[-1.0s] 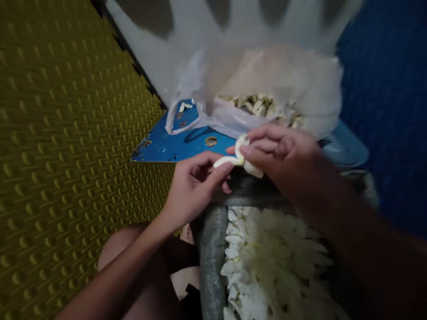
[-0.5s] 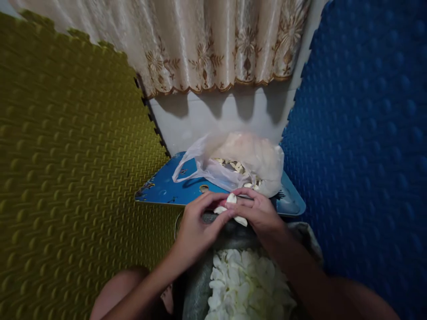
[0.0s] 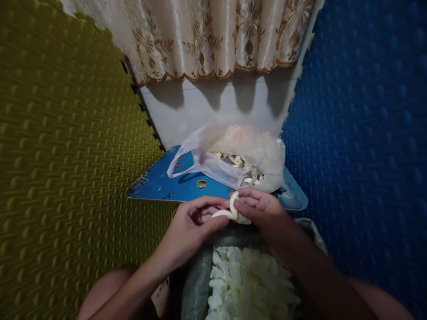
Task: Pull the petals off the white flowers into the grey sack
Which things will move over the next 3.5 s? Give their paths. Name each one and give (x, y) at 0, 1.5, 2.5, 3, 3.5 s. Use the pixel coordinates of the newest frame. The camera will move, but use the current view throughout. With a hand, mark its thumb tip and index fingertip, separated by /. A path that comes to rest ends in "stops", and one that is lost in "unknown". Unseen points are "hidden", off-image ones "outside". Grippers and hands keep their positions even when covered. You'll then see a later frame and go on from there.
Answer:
white flower: (233, 211) (228, 197) (228, 200) (218, 210) (221, 210)
left hand: (229, 216)/(229, 205) (237, 201)/(231, 200) (224, 201)/(228, 206) (216, 211)/(224, 205) (230, 224)/(221, 212)
right hand: (231, 202)/(231, 197) (236, 222)/(228, 179) (222, 203)/(225, 192) (224, 201)/(229, 211) (215, 206)/(223, 211)

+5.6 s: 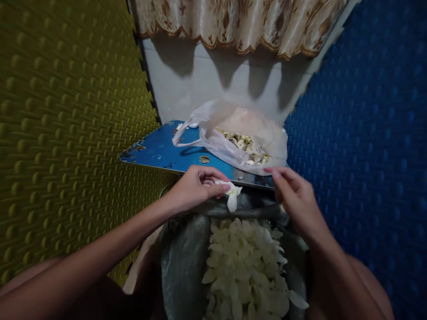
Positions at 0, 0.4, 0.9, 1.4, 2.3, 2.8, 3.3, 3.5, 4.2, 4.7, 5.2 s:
white flower: (232, 193) (238, 190) (245, 202) (253, 215) (249, 210) (246, 195) (272, 182) (273, 183) (241, 199) (256, 193) (262, 197)
left hand: (231, 189)/(229, 186) (232, 194)/(228, 185) (235, 262)/(238, 231) (262, 232)/(259, 241) (248, 213)/(246, 217) (253, 206)/(242, 208) (238, 189)/(227, 191) (233, 182)/(225, 188) (236, 190)/(236, 176) (250, 188)/(249, 181) (260, 192)/(263, 192)
right hand: (272, 175)/(264, 175) (259, 194)/(260, 202) (261, 223)/(259, 225) (250, 199)/(234, 191) (252, 215)/(243, 203) (261, 209)/(247, 191) (278, 188)/(280, 176) (277, 186)/(280, 172) (252, 206)/(251, 192) (261, 189)/(249, 188) (258, 192)/(258, 195)

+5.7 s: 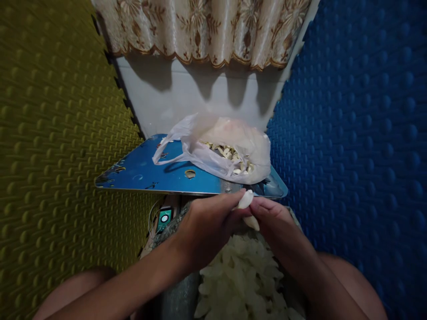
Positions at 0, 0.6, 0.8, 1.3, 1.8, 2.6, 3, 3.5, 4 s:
white flower: (248, 207) (255, 204) (259, 201) (249, 211) (253, 204) (237, 213) (257, 205) (236, 207) (243, 218)
left hand: (245, 211)/(249, 197) (239, 196)/(239, 197) (245, 207)/(241, 209) (244, 222)/(240, 201) (238, 204)/(240, 209) (229, 203)/(232, 205) (253, 238)/(255, 239) (230, 197)/(227, 199) (250, 241)/(247, 221)
right hand: (250, 201)/(240, 200) (257, 191)/(252, 191) (265, 188)/(257, 186) (242, 208)/(238, 209) (259, 191)/(253, 191) (242, 203)/(239, 196) (253, 194)/(260, 188) (245, 201)/(243, 192) (242, 199)/(248, 197)

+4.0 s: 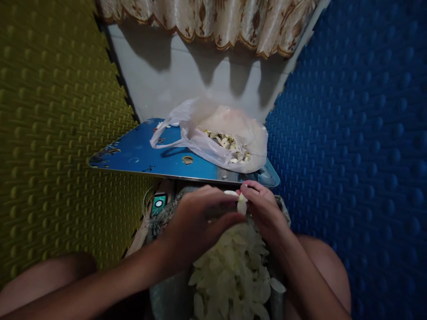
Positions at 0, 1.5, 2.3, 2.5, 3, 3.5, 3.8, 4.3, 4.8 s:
white flower: (239, 201) (222, 204) (202, 185) (202, 190) (231, 186) (257, 183) (252, 178) (236, 176) (241, 178)
left hand: (244, 219)/(243, 203) (227, 214)/(227, 201) (199, 177)/(199, 179) (200, 180)/(200, 183) unknown
right hand: (239, 184)/(243, 183) (227, 195)/(239, 192) (233, 205)/(239, 198) (234, 233)/(236, 221) unknown

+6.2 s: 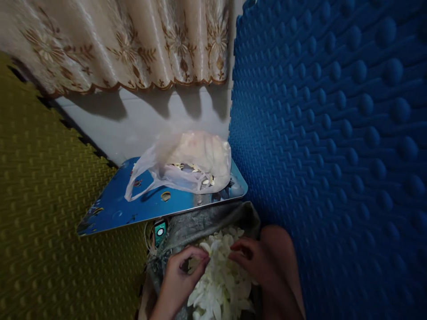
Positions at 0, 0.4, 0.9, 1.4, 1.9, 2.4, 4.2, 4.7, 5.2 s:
grey woven sack: (207, 262) (207, 262) (207, 262) (207, 262) (207, 262) (205, 268) (201, 251) stops
left hand: (206, 257)/(207, 261) (209, 266)/(207, 280) outside/(210, 273) (224, 276)/(229, 265) (197, 283)/(195, 252) (234, 277)/(230, 242) (224, 258)/(216, 221) (198, 184)/(195, 184) (186, 172)/(189, 171)
right hand: (230, 252)/(232, 250) (223, 253)/(220, 246) (224, 254)/(229, 250) (224, 258)/(235, 259) (234, 228)/(231, 234) (239, 210)/(241, 204) unknown

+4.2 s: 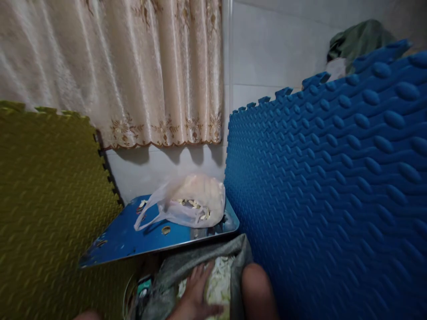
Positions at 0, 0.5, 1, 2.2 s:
left hand: (219, 304)/(212, 260) (197, 217)/(195, 219) (189, 205)/(191, 205) (185, 254)/(177, 281)

